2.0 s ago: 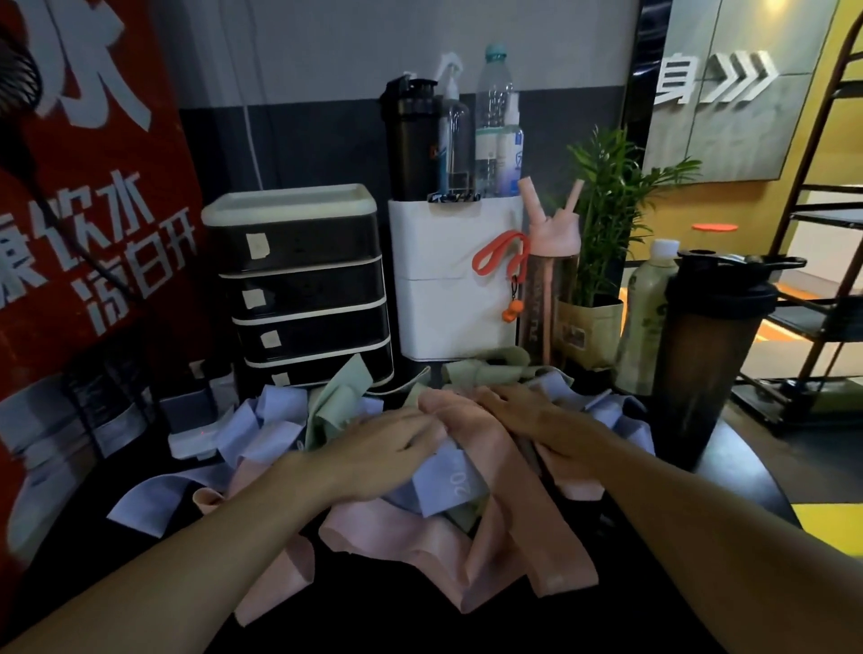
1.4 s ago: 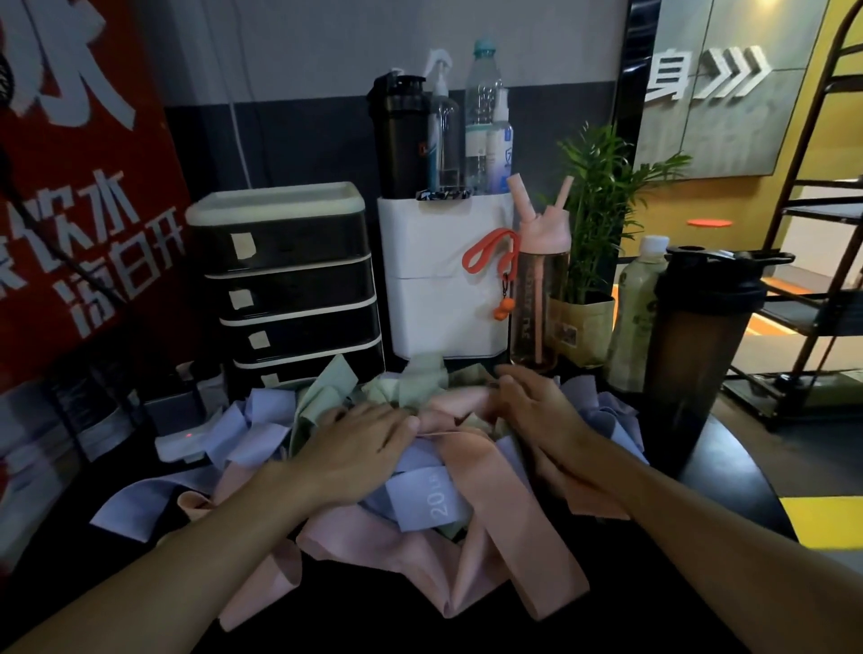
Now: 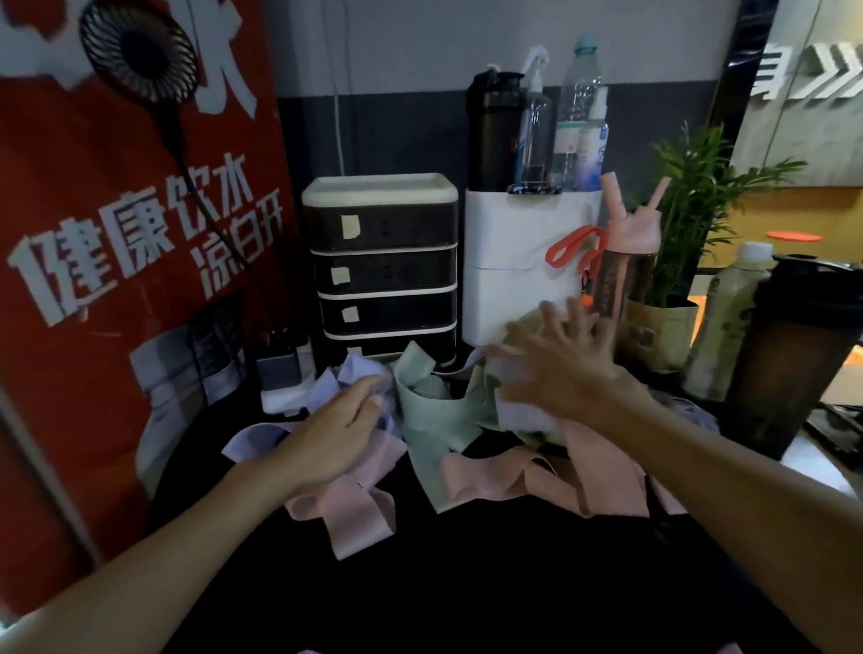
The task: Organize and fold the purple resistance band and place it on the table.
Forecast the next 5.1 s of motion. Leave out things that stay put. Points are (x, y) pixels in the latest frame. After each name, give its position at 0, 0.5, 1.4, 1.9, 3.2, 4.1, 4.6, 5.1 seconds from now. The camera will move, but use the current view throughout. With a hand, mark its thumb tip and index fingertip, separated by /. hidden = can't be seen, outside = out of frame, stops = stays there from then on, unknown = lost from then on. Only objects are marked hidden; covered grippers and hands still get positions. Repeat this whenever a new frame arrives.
purple 10 lb resistance band: hidden outside outside outside (507, 643) (521, 559) (517, 547) (517, 594)
pink 15 lb resistance band: (351, 496) (345, 494) (367, 484) (356, 505) outside stops
pink 15 lb resistance band: (604, 465) (522, 474) (514, 473) (506, 489) outside stops
pile of pastel resistance bands: (479, 411) (480, 411) (479, 407) (471, 446) outside stops
left hand: (376, 396)/(391, 381) (316, 408)/(325, 385) (366, 407)/(384, 389) (338, 458)/(347, 464) outside (358, 598)/(354, 618) (347, 578)/(364, 576) (365, 580)/(339, 527)
right hand: (492, 388)/(498, 319) (402, 425)/(407, 420) (466, 411)/(445, 334) (480, 419)/(472, 352) outside (707, 603)/(714, 611) (717, 591)/(690, 578) (683, 614)/(689, 582)

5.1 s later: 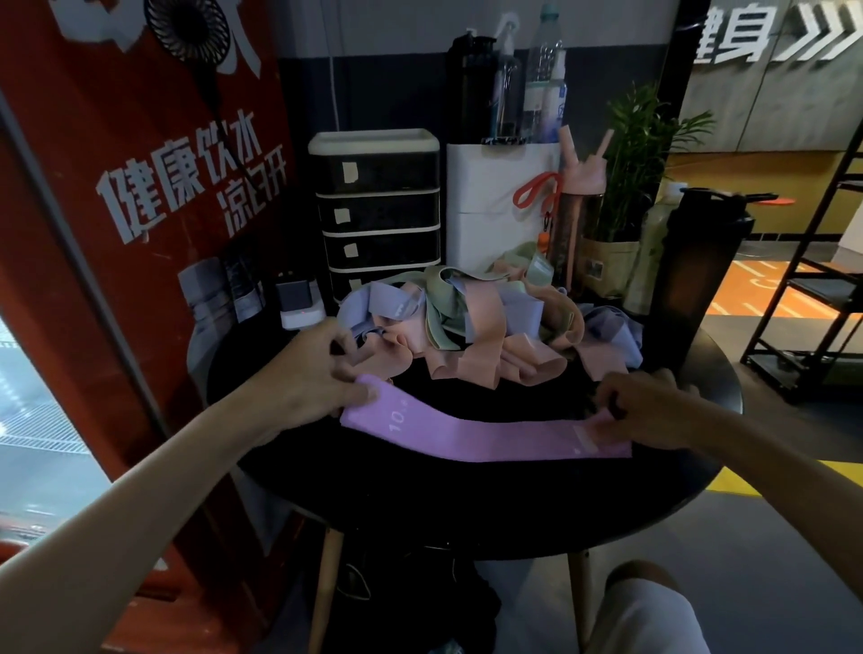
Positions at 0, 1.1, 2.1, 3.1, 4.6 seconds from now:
purple 10 lb resistance band: (483, 440) (471, 295) (486, 436) (492, 441) (475, 450)
left hand: (375, 393)/(357, 362) (462, 298)/(467, 307) (459, 458)/(470, 473) (463, 433)/(450, 390) (443, 380)/(438, 404)
right hand: (589, 428)/(596, 411) (463, 157)/(455, 163) (486, 349)/(488, 363) (489, 368)/(483, 374) (464, 389)/(480, 394)

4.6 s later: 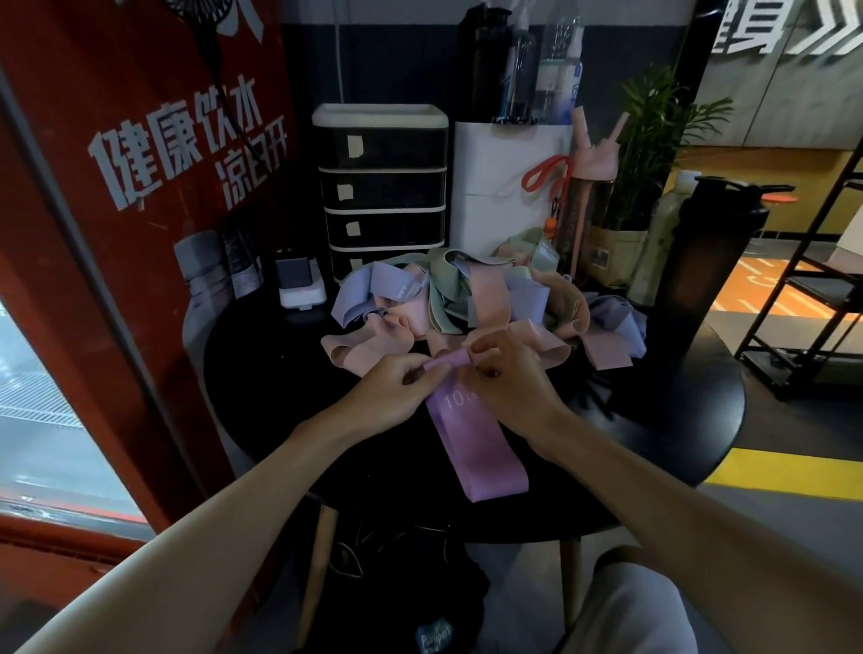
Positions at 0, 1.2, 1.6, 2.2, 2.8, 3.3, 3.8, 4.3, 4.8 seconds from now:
purple 10 lb resistance band: (475, 434) (475, 440) (471, 430) (467, 404) (473, 405) (471, 402) (296, 360) (281, 355) (281, 354)
left hand: (446, 362)/(440, 387) (457, 403)/(440, 396) (447, 396)/(447, 381) (434, 410)/(450, 367) (437, 411)/(436, 380) (418, 402)/(415, 382) (273, 312)/(257, 304) (273, 330)/(263, 323) (274, 348)/(277, 346)
right hand: (468, 373)/(484, 378) (450, 454)/(495, 438) (465, 441)/(484, 412) (493, 417)/(476, 365) (505, 414)/(504, 379) (509, 408)/(507, 399) (315, 381)/(322, 366) (275, 374)/(289, 368) (270, 386)/(281, 374)

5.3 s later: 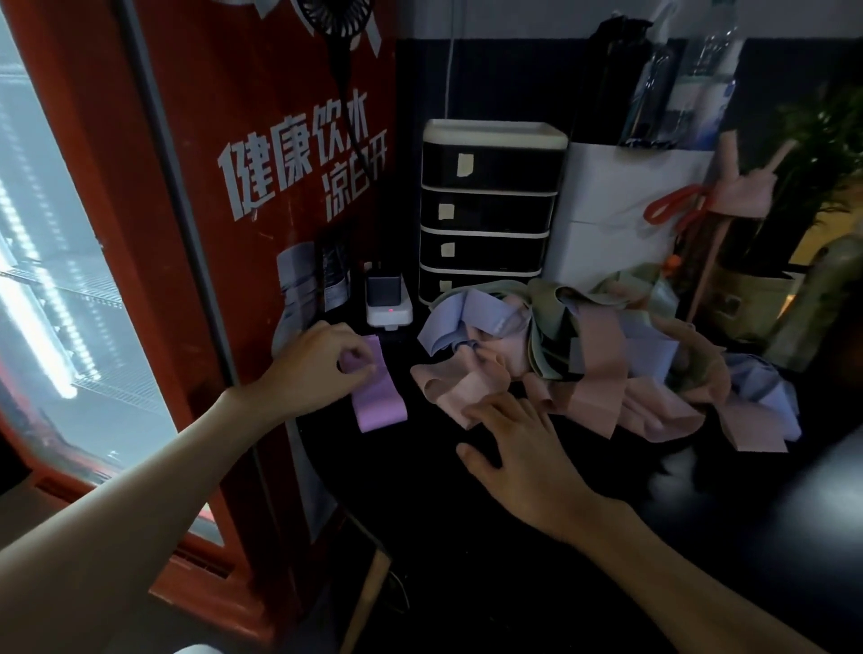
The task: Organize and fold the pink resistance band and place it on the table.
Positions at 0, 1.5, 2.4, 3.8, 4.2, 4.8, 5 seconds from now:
purple 10 lb resistance band: (375, 387) (419, 400) stops
pink 15 lb resistance band: (461, 383) (577, 334) (643, 366) (684, 343) (667, 380) (691, 530) (683, 526)
left hand: (380, 367)/(374, 366) (563, 224)/(578, 217) (595, 168)/(620, 167) (649, 131)/(649, 140) (520, 188)/(530, 197) (489, 430)/(504, 434) (483, 454)/(498, 462)
right hand: (460, 445)/(458, 412) (594, 269)/(599, 266) (686, 193)/(692, 203) (616, 341)/(597, 315) (668, 435)/(639, 433) (779, 519)/(764, 513) (788, 519)/(765, 510)

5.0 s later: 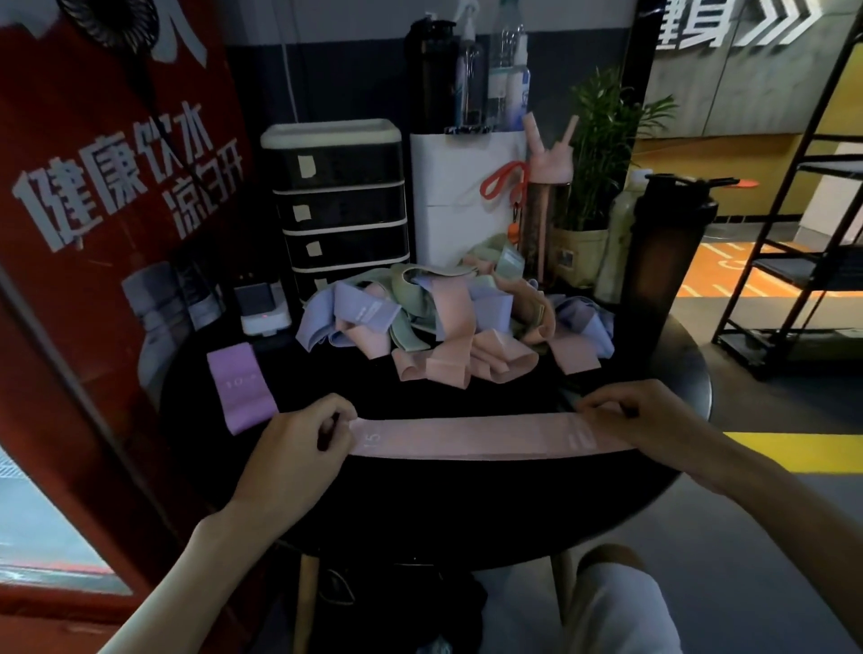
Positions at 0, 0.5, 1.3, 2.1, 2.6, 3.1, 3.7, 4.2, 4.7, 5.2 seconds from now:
pink 15 lb resistance band: (453, 330) (453, 330) (458, 327) (457, 290) (456, 212) (442, 177) (443, 254) (467, 327) (465, 399) (472, 426)
left hand: (346, 426)/(357, 429) (396, 455)/(402, 458) (447, 367)/(450, 345) (434, 266)/(436, 267) (454, 186)/(456, 187) (416, 212)/(420, 193) (429, 264)/(432, 256) (398, 344)/(415, 340) (361, 398)/(357, 374) (352, 413)/(345, 397)
right hand: (591, 417)/(573, 414) (562, 445)/(558, 439) (508, 412)/(509, 415) (504, 408)/(506, 413) (453, 193)/(455, 198) (473, 103)/(463, 113) (533, 159)/(521, 172) (586, 259)/(579, 278) (609, 377)/(598, 375) (606, 420)/(593, 417)

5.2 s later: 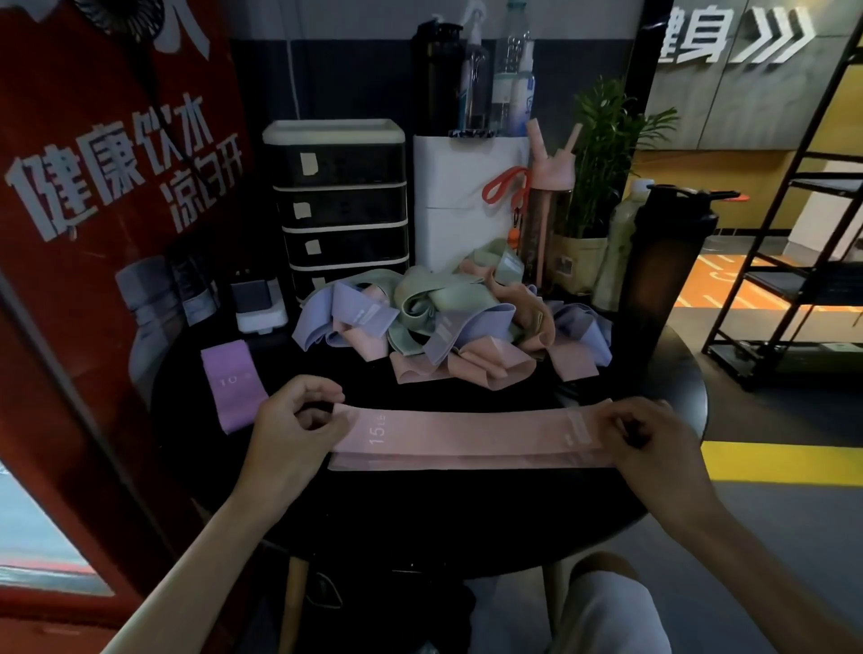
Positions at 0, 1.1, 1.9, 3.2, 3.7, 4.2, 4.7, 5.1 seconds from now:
pink 15 lb resistance band: (472, 432) (478, 449) (484, 446) stops
pink 15 lb resistance band: (572, 360) (572, 360) (572, 360) (576, 361) (571, 352) (540, 285) (545, 257) (532, 251)
left hand: (350, 415)/(343, 398) (389, 459)/(379, 423) (473, 424)/(472, 413) (490, 444)/(486, 434) (478, 436)/(487, 432) (526, 285)/(512, 259) (534, 166)/(550, 166) (531, 147)/(538, 143)
right hand: (605, 428)/(592, 425) (596, 446)/(580, 431) (586, 455)/(577, 443) (578, 362)/(598, 345) (589, 350)/(590, 340) (581, 217)/(575, 221) (565, 146)/(554, 162) (545, 164)/(557, 200)

